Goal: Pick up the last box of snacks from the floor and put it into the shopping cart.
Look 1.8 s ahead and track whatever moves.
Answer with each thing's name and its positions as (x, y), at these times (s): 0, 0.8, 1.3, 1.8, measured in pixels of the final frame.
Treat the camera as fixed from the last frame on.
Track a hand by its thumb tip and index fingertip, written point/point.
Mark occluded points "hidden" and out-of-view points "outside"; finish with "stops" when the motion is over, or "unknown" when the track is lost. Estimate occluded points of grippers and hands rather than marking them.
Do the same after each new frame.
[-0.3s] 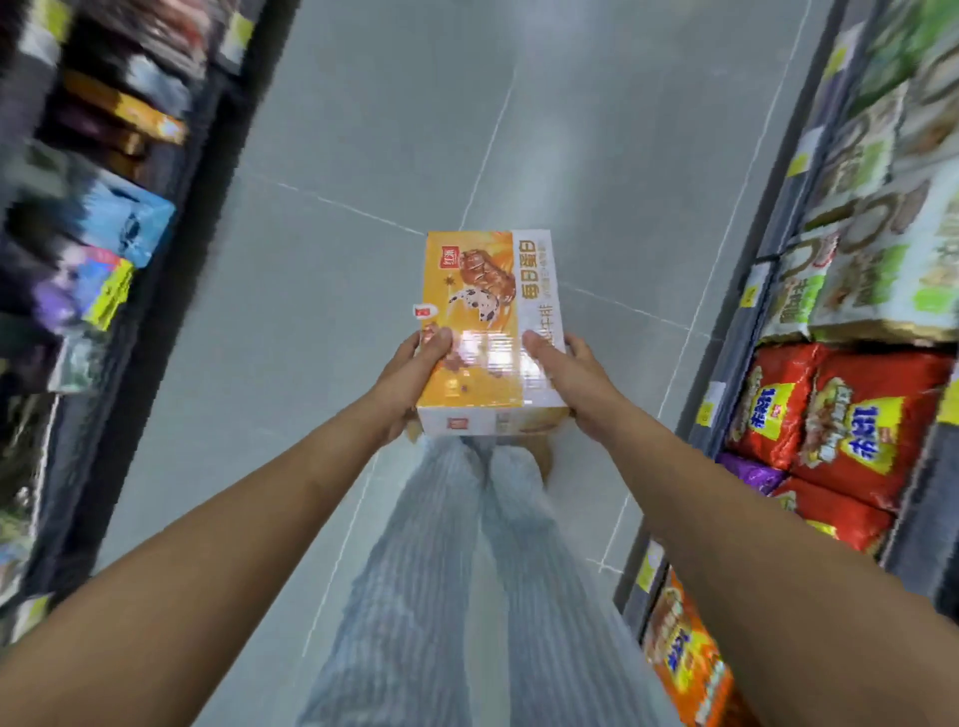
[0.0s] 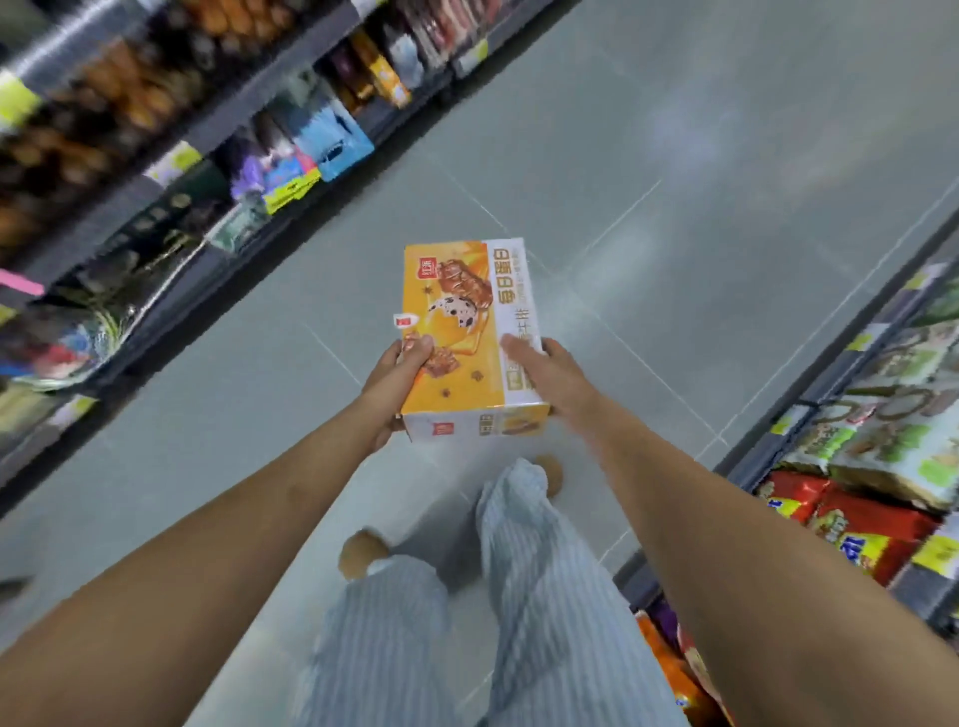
orange and white snack box: (470, 336) outside outside hidden
left hand: (431, 334)/(433, 340) outside outside unknown
right hand: (494, 336)/(507, 352) outside outside unknown

